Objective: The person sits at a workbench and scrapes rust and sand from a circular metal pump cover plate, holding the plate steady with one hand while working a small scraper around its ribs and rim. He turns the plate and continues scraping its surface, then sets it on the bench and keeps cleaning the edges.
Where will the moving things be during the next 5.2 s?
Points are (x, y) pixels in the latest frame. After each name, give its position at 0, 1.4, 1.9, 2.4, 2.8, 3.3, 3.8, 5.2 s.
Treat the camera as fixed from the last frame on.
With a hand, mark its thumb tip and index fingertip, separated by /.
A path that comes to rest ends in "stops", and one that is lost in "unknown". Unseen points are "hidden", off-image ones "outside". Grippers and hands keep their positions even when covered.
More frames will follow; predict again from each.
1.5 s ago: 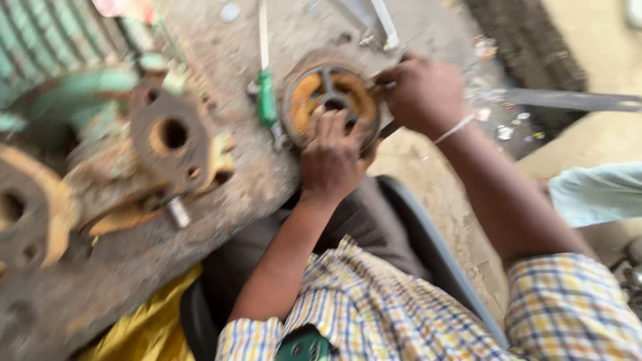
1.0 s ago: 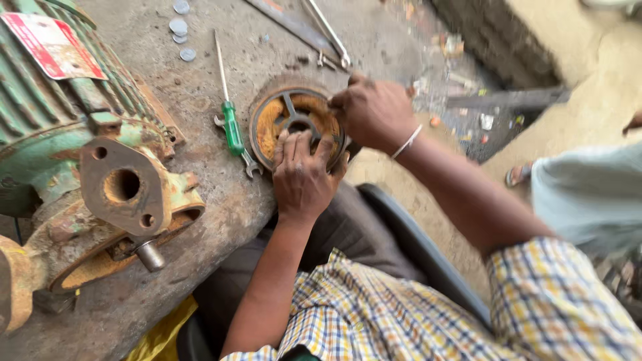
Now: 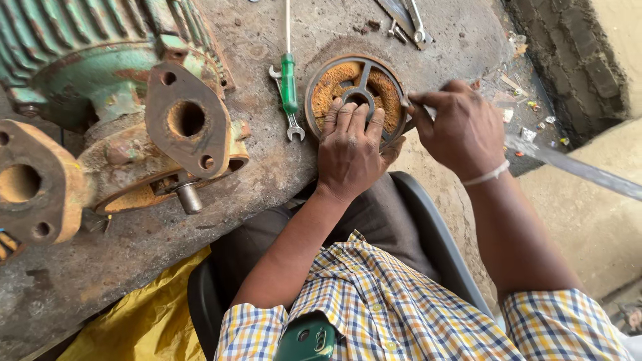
long steel scraper blade: (532, 150) (522, 141) (538, 136) (531, 136) (550, 145) (538, 132) (542, 138) (536, 133)
right hand: (411, 109)/(415, 100) (398, 101)/(403, 96) (400, 95)/(406, 90) (411, 99)/(416, 92) (420, 101)/(424, 92) (412, 94)/(417, 88) (417, 95)/(421, 89) (410, 95)/(413, 87)

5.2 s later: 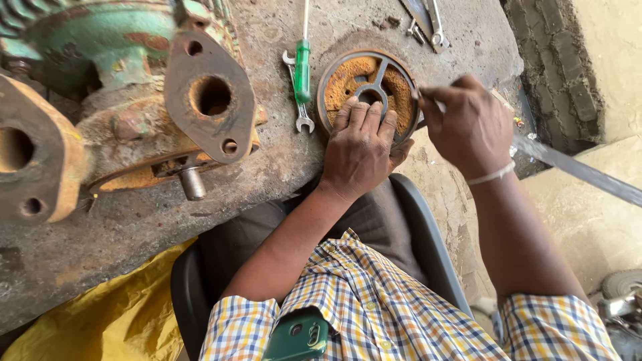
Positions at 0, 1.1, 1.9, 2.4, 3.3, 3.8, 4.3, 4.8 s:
long steel scraper blade: (542, 151) (542, 137) (547, 129) (550, 124) (544, 119) (543, 114) (549, 110) (550, 105)
right hand: (421, 99)/(425, 92) (421, 94)/(425, 87) (420, 91)/(424, 83) (417, 89)/(421, 80) (417, 84)/(421, 77) (413, 84)/(418, 74) (413, 81)/(417, 72) (413, 77)/(419, 70)

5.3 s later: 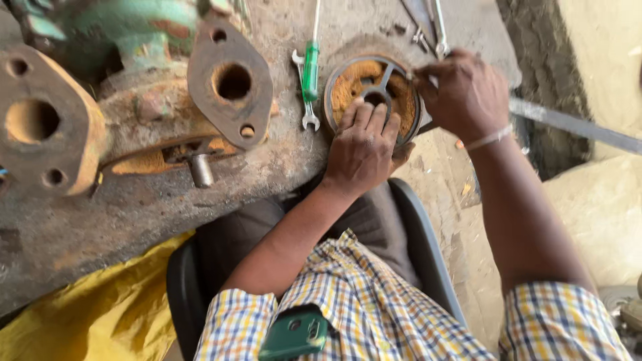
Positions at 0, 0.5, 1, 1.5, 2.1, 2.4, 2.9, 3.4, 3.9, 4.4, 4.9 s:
long steel scraper blade: (542, 114) (540, 107) (539, 103) (540, 101) (554, 132) (532, 161) (533, 147) (534, 137) (539, 138) (540, 142) (534, 149)
left hand: (413, 146)/(392, 112) (413, 144)/(390, 112) (413, 145)/(391, 113) (413, 147)/(391, 114) (396, 157)/(391, 120) (411, 154)/(388, 102) (407, 146)/(386, 105) stops
right hand: (416, 80)/(420, 70) (415, 81)/(419, 72) (414, 81)/(419, 74) (415, 80)/(420, 76) (430, 84)/(434, 74) (424, 117)/(425, 109) (419, 105)/(423, 100) (417, 98)/(420, 93) stops

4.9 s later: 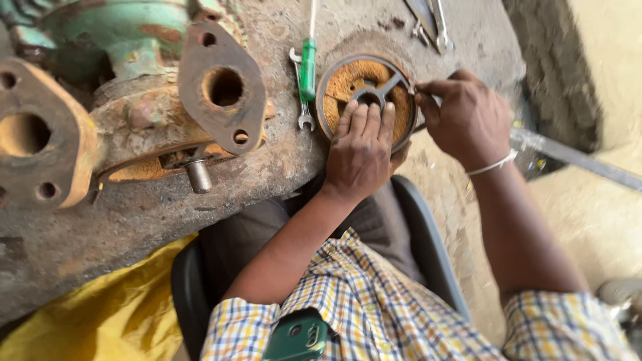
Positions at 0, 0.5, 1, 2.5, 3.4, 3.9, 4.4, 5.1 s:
round rusty pump cover plate: (366, 102) (367, 101) (366, 101) (366, 102) (358, 104) (362, 118) (365, 112) (359, 107)
long steel scraper blade: (537, 141) (541, 132) (537, 123) (536, 110) (455, 204) (441, 206) (443, 209) (437, 201)
left hand: (407, 144)/(385, 100) (408, 145)/(385, 102) (410, 144)/(387, 100) (409, 146)/(387, 101) (379, 168)/(388, 99) (383, 169)/(393, 122) (396, 185)/(390, 126) (400, 166)/(388, 110)
right hand: (416, 95)/(419, 87) (414, 88)/(418, 81) (415, 88)/(417, 79) (413, 79)/(416, 74) (420, 161)/(429, 149) (394, 184)/(396, 174) (395, 188)/(396, 176) (387, 173)/(387, 161)

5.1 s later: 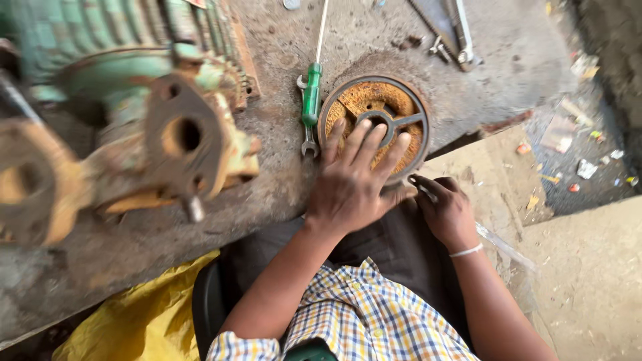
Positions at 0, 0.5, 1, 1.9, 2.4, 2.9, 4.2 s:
round rusty pump cover plate: (374, 128) (376, 123) (381, 123) stops
long steel scraper blade: (475, 227) (582, 212) (583, 192) (596, 181) (590, 184) (594, 177) (602, 186)
left hand: (421, 190)/(406, 131) (415, 170)/(407, 131) (422, 169)/(407, 131) stops
right hand: (417, 193)/(418, 180) (453, 153)/(457, 138) (440, 127)/(448, 120) (445, 117)/(454, 108) (441, 118)/(450, 110) (444, 115)/(451, 107) (449, 127)/(457, 122)

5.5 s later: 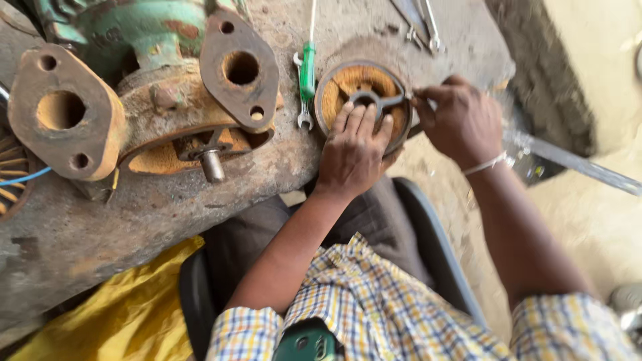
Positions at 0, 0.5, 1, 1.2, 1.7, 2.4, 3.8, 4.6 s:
round rusty pump cover plate: (363, 105) (363, 107) (363, 107) (363, 109) (356, 127) (352, 131) (354, 113) (354, 113)
long steel scraper blade: (532, 143) (530, 137) (532, 133) (532, 153) (437, 204) (435, 204) (526, 163) (518, 166)
left hand: (401, 147)/(386, 112) (400, 151)/(386, 118) (403, 150)/(387, 117) (401, 151)/(386, 119) (396, 166)/(381, 136) (393, 173)/(375, 140) (398, 153)/(382, 121) (398, 153)/(382, 121)
right hand: (411, 95)/(416, 88) (409, 100)/(412, 94) (404, 97)/(409, 92) (427, 107)/(430, 97) (400, 177)/(405, 164) (394, 183)/(395, 171) (406, 117)/(412, 109) (408, 119)/(413, 111)

